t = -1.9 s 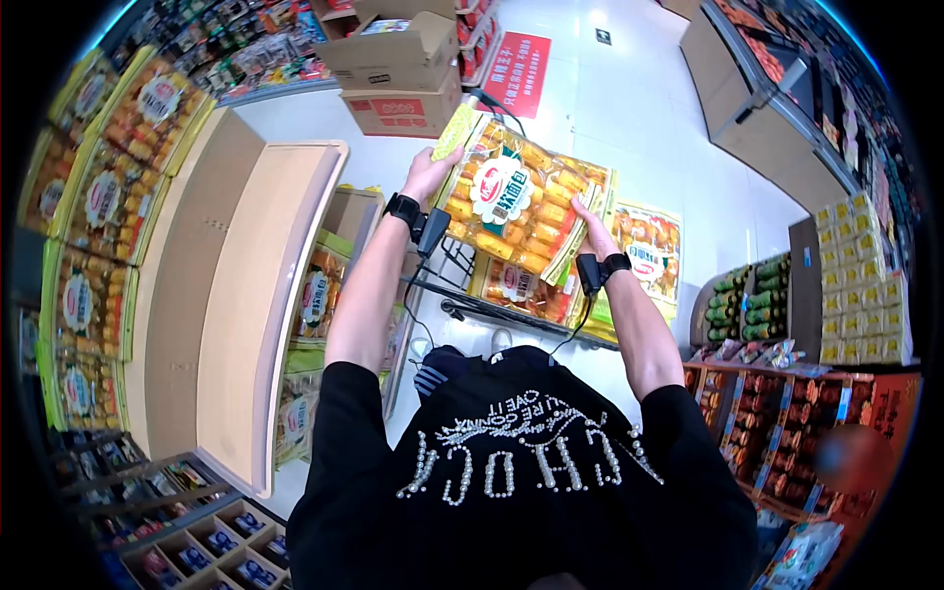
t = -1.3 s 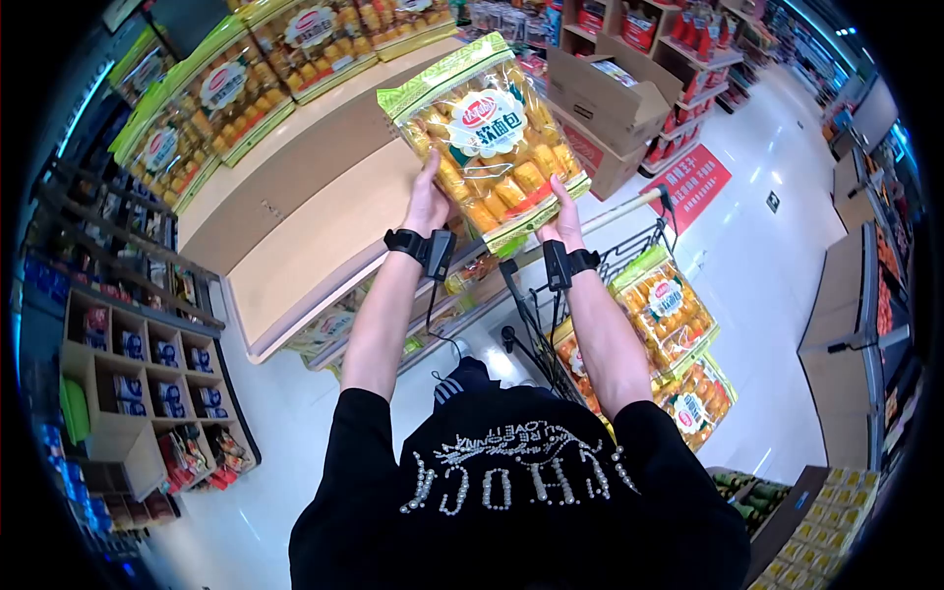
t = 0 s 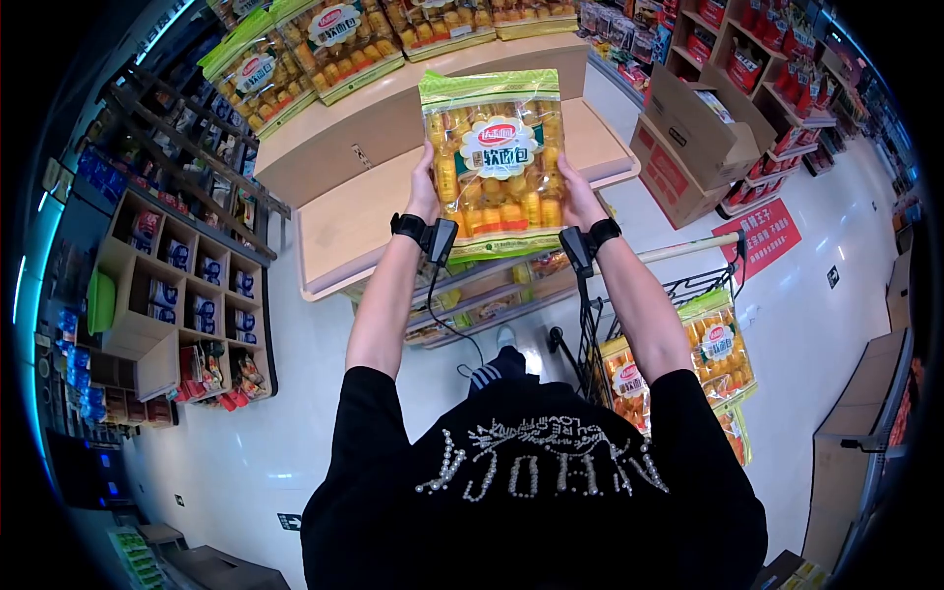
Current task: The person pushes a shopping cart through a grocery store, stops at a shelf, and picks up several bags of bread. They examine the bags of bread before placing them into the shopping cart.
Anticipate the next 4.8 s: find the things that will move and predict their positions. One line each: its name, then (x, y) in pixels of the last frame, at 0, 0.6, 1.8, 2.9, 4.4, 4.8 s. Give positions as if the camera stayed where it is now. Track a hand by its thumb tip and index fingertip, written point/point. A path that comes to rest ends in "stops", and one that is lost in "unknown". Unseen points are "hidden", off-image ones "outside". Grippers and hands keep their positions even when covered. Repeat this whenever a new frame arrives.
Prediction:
green-edged bread bag: (496, 162) (490, 165) (340, 40) (344, 55) stops
green-edged bread bag: (715, 347) (715, 347) (715, 347) (715, 347) (661, 376) (598, 304)
left hand: (429, 138)/(453, 136) (421, 139)/(447, 135) (316, 49)/(294, 50) (663, 231)/(667, 217) (638, 391)/(636, 359) (527, 338)/(533, 293)
right hand: (563, 150)/(542, 150) (557, 149)/(542, 147) (372, 49)/(385, 17) (692, 277)/(690, 267) (636, 421)/(627, 408) (623, 372)/(612, 351)

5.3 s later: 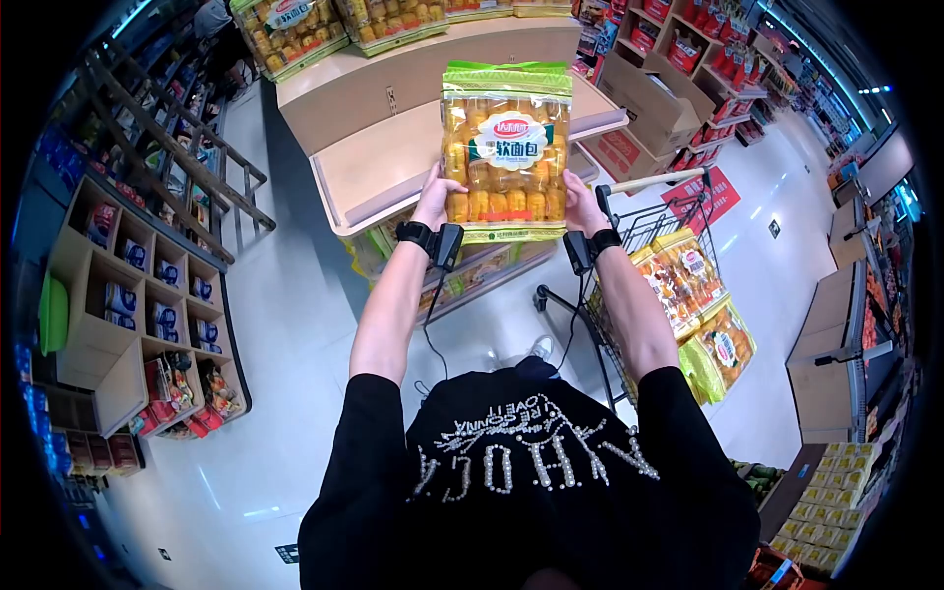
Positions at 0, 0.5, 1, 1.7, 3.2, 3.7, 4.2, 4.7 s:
green-edged bread bag: (506, 152) (514, 144) (520, 142) (481, 120) (296, 21) stops
left hand: (467, 181)/(459, 154) (451, 139)/(475, 141) (458, 136)/(481, 140) (436, 129)/(443, 124) (287, 70)/(261, 65) (421, 115)/(429, 123) (600, 209)/(596, 224) (628, 240)/(630, 263)
right hand: (569, 168)/(559, 165) (575, 153)/(558, 153) (583, 155)/(566, 153) (546, 126)/(532, 127) (353, 45)/(337, 31) (498, 87)/(492, 82) (595, 177)/(594, 172) (657, 239)/(654, 238)

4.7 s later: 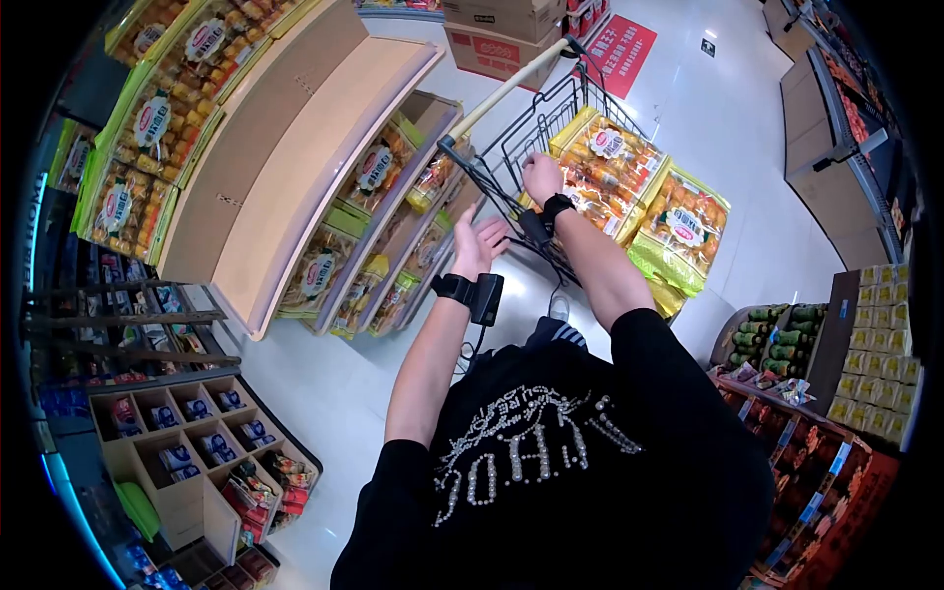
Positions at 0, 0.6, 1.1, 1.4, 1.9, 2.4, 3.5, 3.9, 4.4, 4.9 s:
yellow-edged bread bag: (590, 206) (590, 206) (561, 207) (556, 210) (559, 197) (522, 177) (428, 258) (428, 258) (418, 263) (370, 210)
left hand: (475, 201)/(501, 214) (562, 226)/(565, 223) (576, 223)/(572, 220) (576, 229)/(567, 221) (557, 222)/(560, 221) (487, 201)/(505, 196) (388, 291)/(402, 280) (389, 290)/(404, 279) (382, 299)/(397, 283) (344, 238)/(345, 227)
right hand: (530, 161)/(528, 161) (610, 209)/(611, 185) (581, 195)/(590, 182) (572, 207)/(577, 196) (584, 198)/(582, 170) (554, 177)/(564, 141) (470, 213)/(466, 222) (470, 214)/(463, 220) (464, 217)/(458, 223) (403, 193)/(407, 178)

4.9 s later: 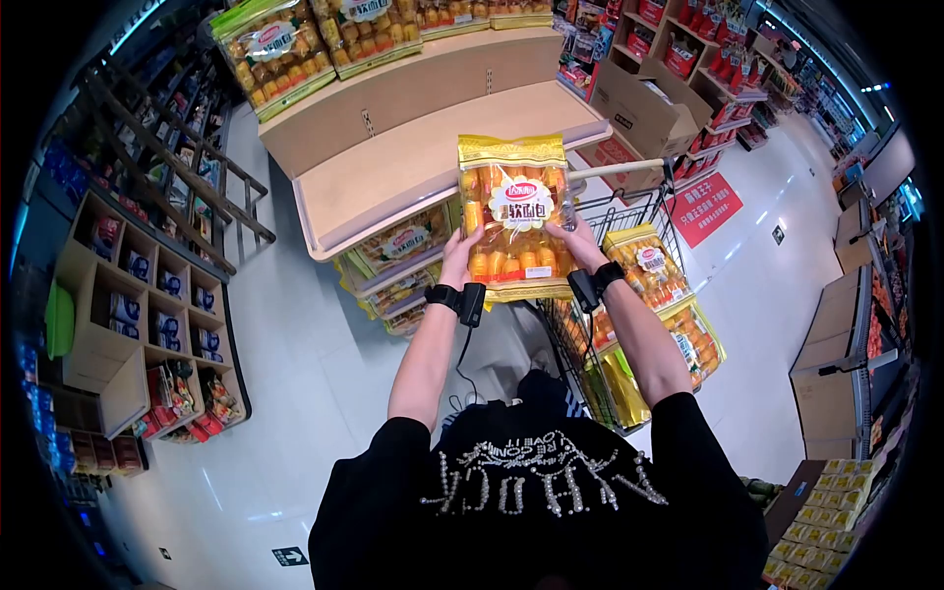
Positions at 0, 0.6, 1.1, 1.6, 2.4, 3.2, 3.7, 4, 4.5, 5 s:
yellow-edged bread bag: (515, 215) (495, 6) outside (454, 3) stops
yellow-edged bread bag: (647, 265) (647, 265) (647, 265) (647, 265) (647, 265) (644, 264) (654, 244) (660, 236) (637, 170) (538, 115)
left hand: (479, 222)/(480, 215) (468, 15)/(454, 9) (426, 17)/(415, 24) (496, 105)/(491, 103) (601, 218)/(604, 218) (625, 277)/(613, 283) (651, 247)/(644, 249) (660, 238)/(656, 231) (618, 144)/(616, 145) (503, 90)/(505, 91)
right hand: (550, 220)/(552, 212) (522, 24)/(535, 2) (478, 6)/outside (536, 95)/(542, 83) (647, 297)/(642, 298) (667, 251)/(679, 257) (675, 248)/(680, 256) (680, 245)/(684, 253) (671, 178)/(659, 185) (577, 106)/(580, 115)

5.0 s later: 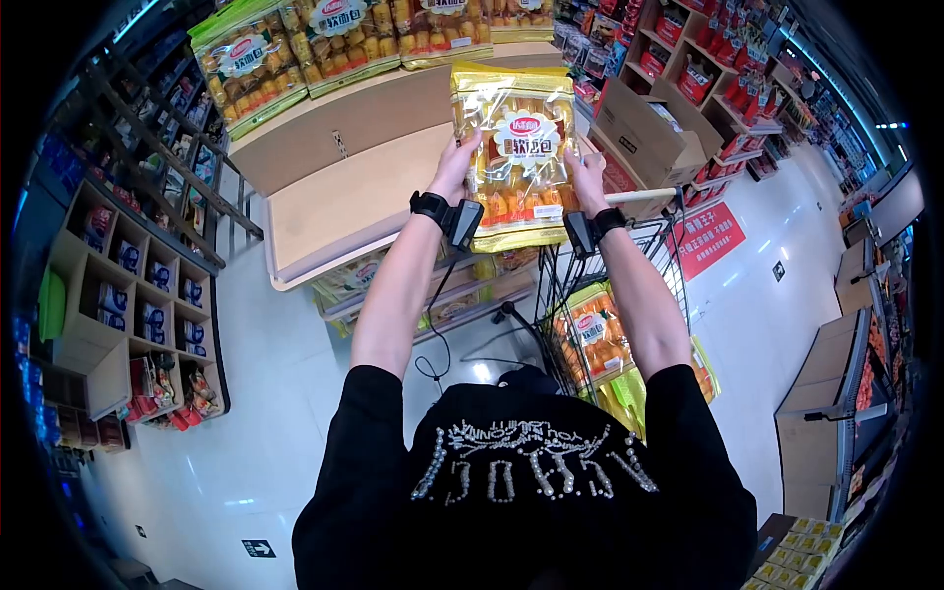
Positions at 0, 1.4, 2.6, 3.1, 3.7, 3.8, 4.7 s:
yellow-edged bread bag: (518, 155) (490, 152) outside outside (528, 22) stops
left hand: (477, 125)/(482, 124) (421, 125)/(449, 123) outside (499, 21)/(493, 22) (521, 78)/(520, 74) (524, 111)/(521, 107) (540, 280)/(545, 278)
right hand: (566, 145)/(571, 153) (555, 137)/(543, 132) (581, 2)/outside (550, 7)/outside (552, 74)/(567, 66) (550, 99)/(563, 90) (633, 319)/(634, 315)

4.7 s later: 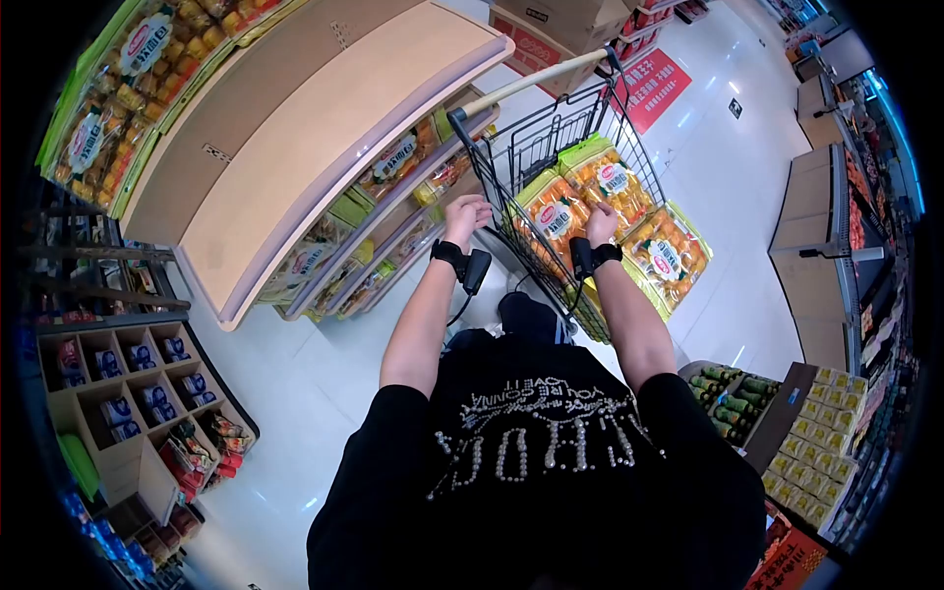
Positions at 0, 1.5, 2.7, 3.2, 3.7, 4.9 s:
green-edged bread bag: (664, 260) (669, 216) (467, 196) (395, 197) (372, 197) (207, 103)
left hand: (478, 199)/(483, 193) (617, 204)/(609, 197) (436, 178)/(430, 162) (310, 162)/(343, 144) (283, 169)/(319, 151) (201, 126)/(192, 122)
right hand: (597, 205)/(597, 200) (694, 232)/(688, 231) (590, 182)/(549, 172) (513, 182)/(496, 172) (495, 180)/(479, 171) (300, 102)/(300, 75)

